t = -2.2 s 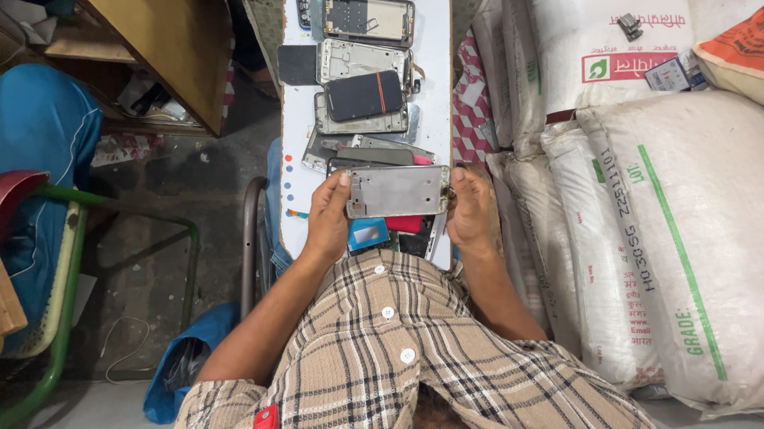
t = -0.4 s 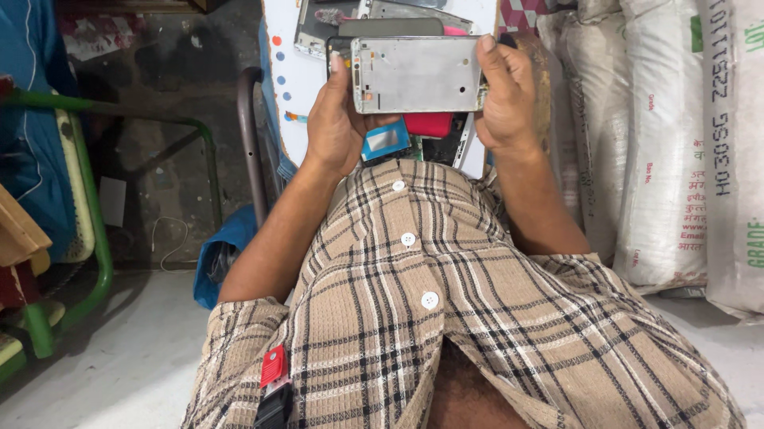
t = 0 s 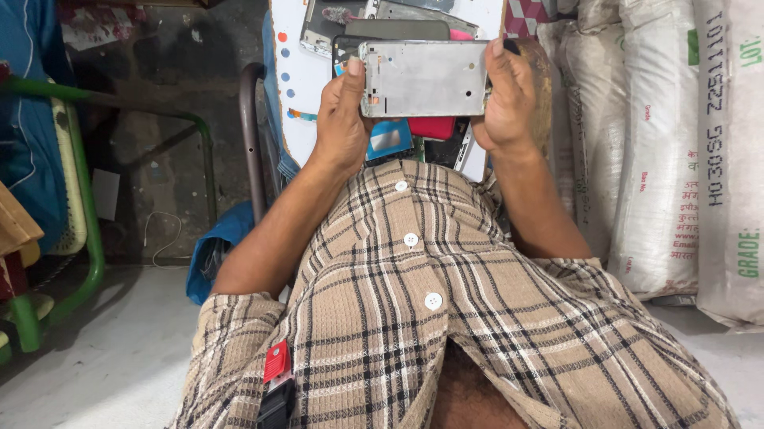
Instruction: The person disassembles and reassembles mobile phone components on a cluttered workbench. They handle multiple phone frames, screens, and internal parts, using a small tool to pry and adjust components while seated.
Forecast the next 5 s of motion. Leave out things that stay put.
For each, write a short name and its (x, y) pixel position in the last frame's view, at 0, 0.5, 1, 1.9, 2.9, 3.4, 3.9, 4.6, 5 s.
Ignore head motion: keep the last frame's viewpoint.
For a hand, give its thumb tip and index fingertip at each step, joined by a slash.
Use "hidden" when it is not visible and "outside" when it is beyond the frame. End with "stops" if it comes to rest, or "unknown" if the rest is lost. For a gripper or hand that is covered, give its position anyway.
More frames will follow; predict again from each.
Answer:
silver phone mid-frame: (425, 79) (424, 74) (420, 73) (420, 69) (439, 68) (440, 68) (438, 66) (427, 68) (422, 65)
left hand: (353, 65)/(396, 78) (352, 63)/(396, 74) (352, 62)/(394, 72) (352, 68)/(387, 75) (395, 100)/(407, 85) (396, 101)/(410, 87) (387, 93)/(404, 80) (370, 85)/(387, 79) (364, 84)/(379, 79)
right hand: (502, 47)/(469, 65) (503, 38)/(472, 52) (496, 34)/(466, 50) (508, 40)/(481, 49) (514, 34)/(489, 41) (516, 33)/(487, 39) (530, 35)/(499, 38) (480, 73)/(494, 45) (480, 75)/(490, 48)

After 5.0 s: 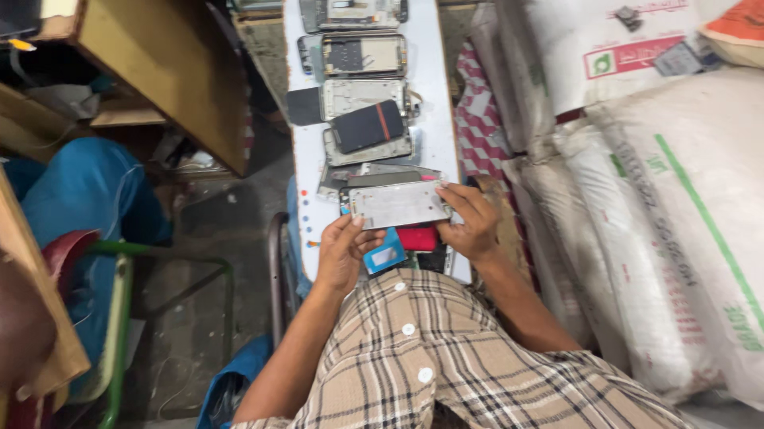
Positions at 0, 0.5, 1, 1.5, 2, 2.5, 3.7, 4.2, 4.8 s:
silver phone mid-frame: (400, 204) (395, 210) (391, 218) (394, 221) (394, 220) (393, 223) (388, 230) stops
left hand: (360, 221)/(371, 216) (361, 227)/(368, 228) (345, 235)/(325, 216) (360, 227)/(361, 217) (362, 230)/(364, 225) (363, 232)/(363, 226) (358, 232)/(359, 226) stops
right hand: (443, 206)/(444, 189) (439, 223)/(435, 203) (439, 220)/(430, 210) (423, 227)/(427, 211) (422, 224)/(426, 207) (422, 224)/(427, 207) (417, 230)/(423, 213) (421, 222)/(425, 204) (417, 224)/(422, 205)

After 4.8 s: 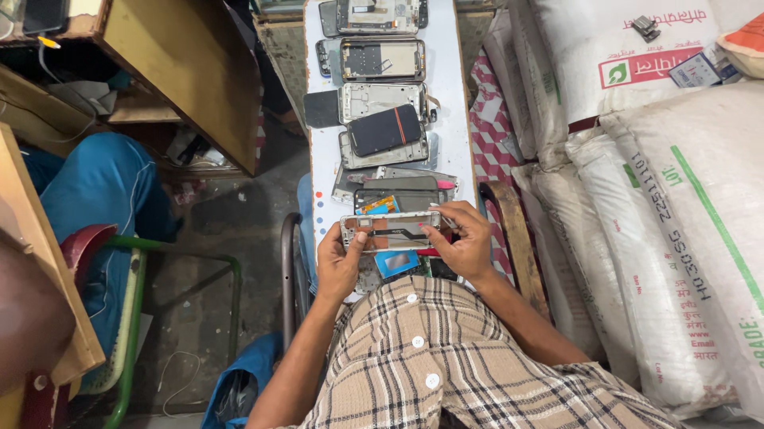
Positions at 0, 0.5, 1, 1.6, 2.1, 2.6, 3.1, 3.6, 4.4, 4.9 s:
silver phone mid-frame: (392, 231) (395, 230) (397, 230) (397, 228) (404, 234) (418, 228) (424, 230) (429, 232) (415, 246) (423, 248)
left hand: (363, 233)/(367, 224) (366, 234)/(371, 226) (368, 239)/(374, 230) (367, 239)/(373, 228) (371, 251)/(379, 242) (391, 268)/(405, 256) (397, 269)/(414, 256) (373, 245)/(380, 214) (411, 236)/(420, 183) (416, 251)/(421, 192)
right hand: (426, 227)/(431, 208) (437, 219)/(440, 206) (442, 218)/(443, 208) (443, 218)/(441, 216) (448, 219)/(447, 203) (471, 205)/(454, 200) (461, 202)/(455, 199) (457, 197)/(454, 190) (423, 220)/(440, 197) (415, 223)/(430, 197)

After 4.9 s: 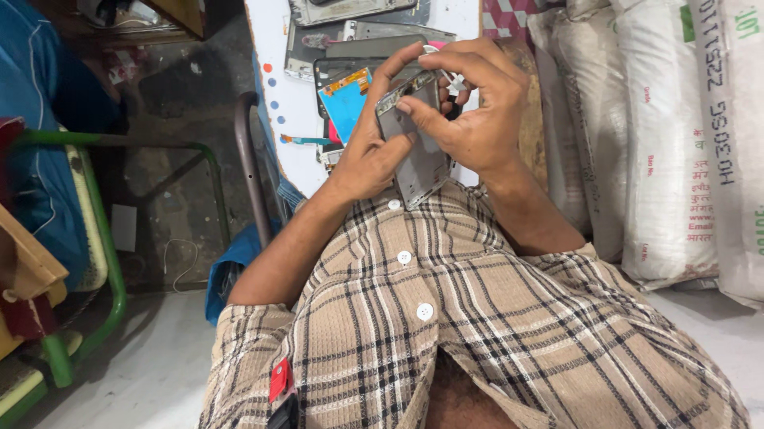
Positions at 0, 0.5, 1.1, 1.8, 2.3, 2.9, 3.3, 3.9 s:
silver phone mid-frame: (415, 137) (413, 135) (405, 139) (406, 134) (404, 130) (398, 133) (411, 131) (408, 140)
right hand: (404, 101)/(426, 60) (407, 96)/(427, 52) (423, 74)/(428, 59) (410, 88)/(421, 75) (410, 96)/(423, 88) (399, 111)/(412, 103) (408, 90)/(425, 74) (407, 105)/(416, 90)

